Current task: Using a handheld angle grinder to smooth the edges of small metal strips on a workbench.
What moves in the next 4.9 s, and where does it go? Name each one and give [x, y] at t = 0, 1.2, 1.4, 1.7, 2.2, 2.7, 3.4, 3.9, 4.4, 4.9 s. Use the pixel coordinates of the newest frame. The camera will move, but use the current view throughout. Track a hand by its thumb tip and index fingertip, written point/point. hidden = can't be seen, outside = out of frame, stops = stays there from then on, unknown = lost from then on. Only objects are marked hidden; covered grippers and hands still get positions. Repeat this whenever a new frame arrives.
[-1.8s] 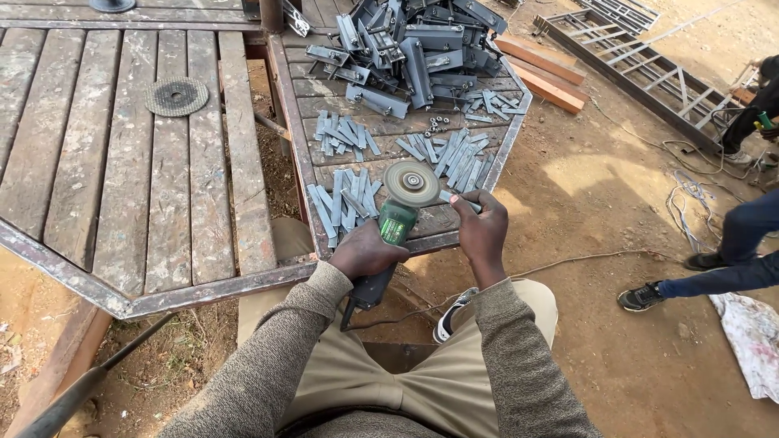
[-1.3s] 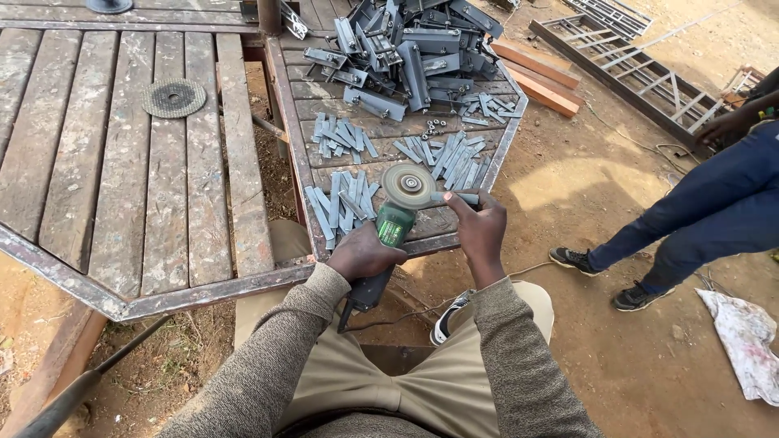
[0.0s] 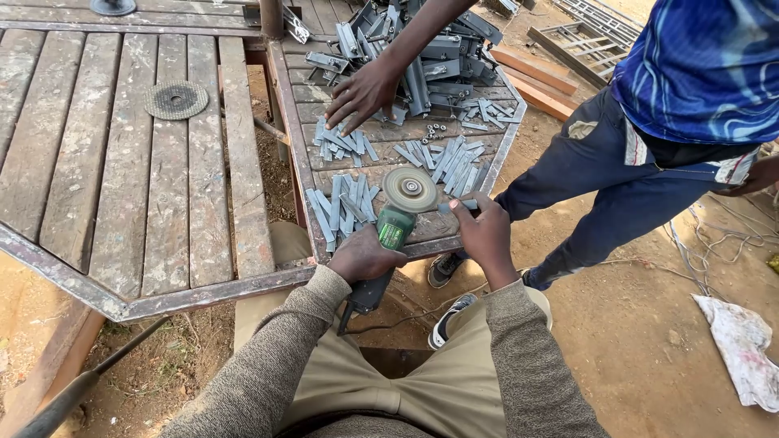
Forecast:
small gray metal strip: [458, 206] [458, 218] [451, 214] [466, 208] [459, 196] [435, 209] [468, 199] [443, 204] [457, 219] [449, 204]
right hand: [455, 202]/[456, 205] [456, 216]/[453, 212] [455, 213]/[457, 213] [462, 208]/[466, 201] [450, 193]/[457, 195] [429, 210]/[435, 213] [469, 189]/[468, 202] [453, 207]/[458, 212] [464, 218]/[470, 221] [456, 203]/[453, 207]

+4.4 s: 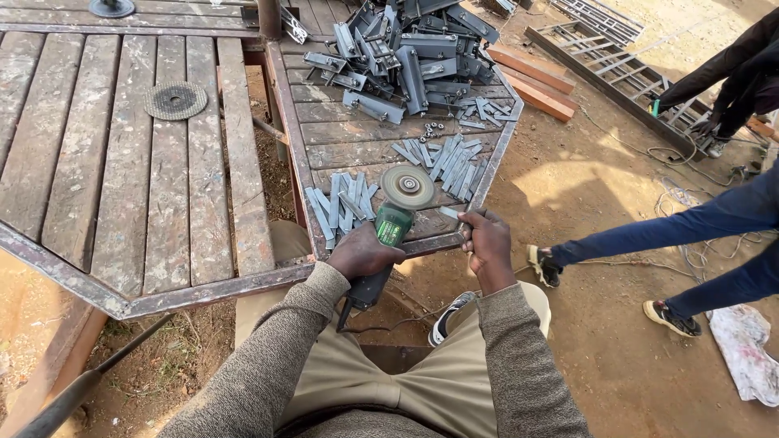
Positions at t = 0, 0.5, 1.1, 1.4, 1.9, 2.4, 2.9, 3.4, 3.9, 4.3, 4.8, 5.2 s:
small gray metal strip: [454, 215] [446, 200] [441, 196] [438, 202] [452, 198] [450, 205] [452, 198] [443, 204] [436, 218] [467, 211] [461, 217] [453, 199]
right hand: [461, 214]/[467, 217] [452, 199]/[450, 203] [452, 197]/[447, 196] [446, 212]/[444, 204] [462, 195]/[459, 197] [452, 198]/[452, 199] [459, 200]/[458, 186] [453, 204]/[445, 200] [441, 217]/[441, 215] [471, 205]/[461, 211] [468, 213]/[456, 216] [452, 187]/[454, 189]

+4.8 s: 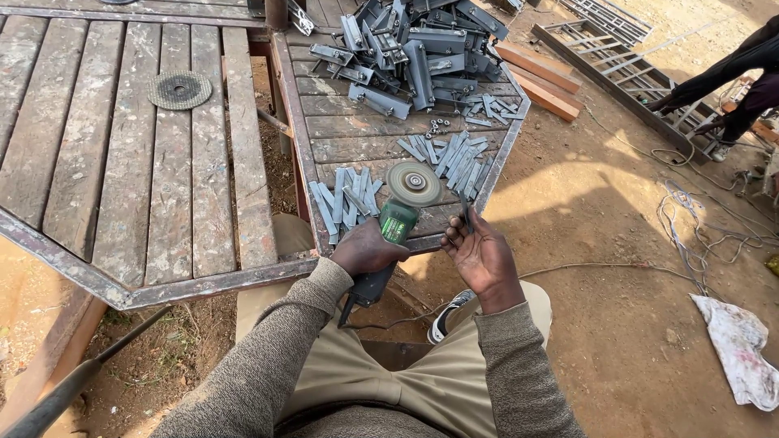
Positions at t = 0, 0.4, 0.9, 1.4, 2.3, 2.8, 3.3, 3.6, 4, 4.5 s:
small gray metal strip: [466, 212] [459, 194] [384, 135] [363, 141] stops
small gray metal strip: [411, 150] [411, 150] [411, 147] [410, 145] [440, 151] [447, 188] [476, 184] [451, 185] [448, 192] [460, 196]
right hand: [473, 208]/[461, 211] [458, 182]/[459, 184] [388, 138]/[390, 138] [410, 149]/[415, 150] [455, 155]/[445, 151] [453, 192]/[449, 189] [479, 190]/[480, 176] [455, 194]/[456, 192] [450, 205]/[452, 208] [464, 195]/[462, 198]

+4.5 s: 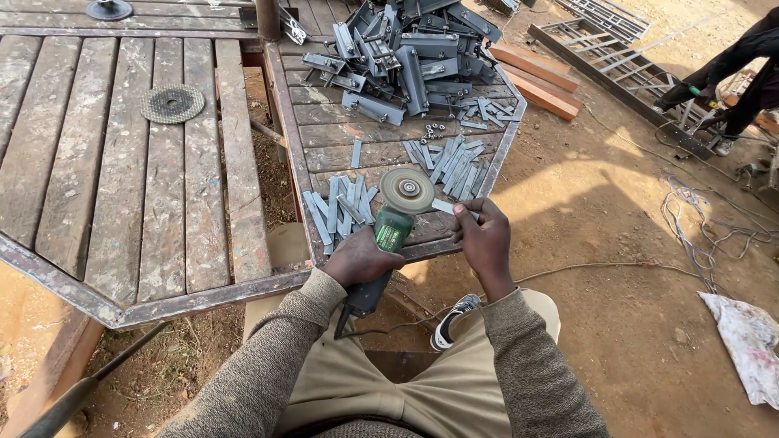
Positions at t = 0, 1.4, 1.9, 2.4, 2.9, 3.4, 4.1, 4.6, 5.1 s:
small gray metal strip: [453, 209] [453, 216] [445, 212] [449, 219] [448, 228] [454, 206] [435, 207] [430, 209] [451, 201]
right hand: [459, 207]/[456, 210] [457, 210]/[456, 212] [453, 207]/[450, 208] [456, 214]/[454, 216] [454, 222]/[453, 223] [457, 209]/[455, 200] [440, 210]/[434, 202] [437, 214]/[438, 211] [458, 211]/[455, 198]

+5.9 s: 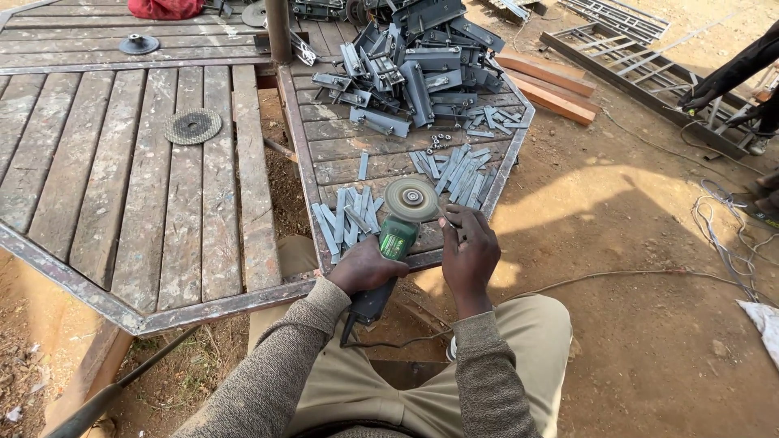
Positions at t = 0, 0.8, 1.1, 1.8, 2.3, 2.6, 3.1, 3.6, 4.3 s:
right hand: [442, 217]/[447, 219] [432, 225]/[437, 229] [432, 222]/[435, 227] [435, 225]/[436, 227] [463, 221]/[459, 225] [453, 227]/[450, 237] [455, 225]/[451, 235] [460, 221]/[453, 233] [453, 225]/[447, 240]

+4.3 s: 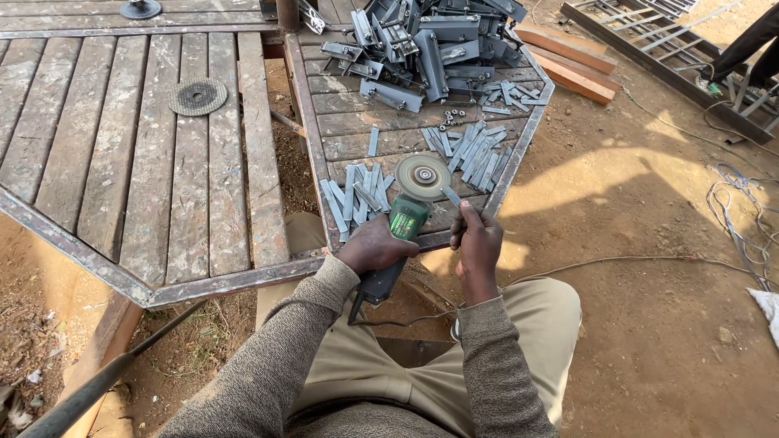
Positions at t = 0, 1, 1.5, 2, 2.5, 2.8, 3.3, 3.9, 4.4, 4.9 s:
small gray metal strip: [455, 200] [462, 190] [467, 190] [465, 189] [453, 198] [453, 196] [463, 177] [398, 131] [381, 140] [381, 140]
right hand: [465, 204]/[458, 218] [468, 198]/[465, 210] [469, 189]/[470, 190] [468, 186]/[466, 182] [450, 196]/[451, 195] [461, 197]/[457, 201] [457, 172]/[460, 175] [399, 117]/[402, 124] [430, 122]/[433, 124] [446, 142]/[459, 151]

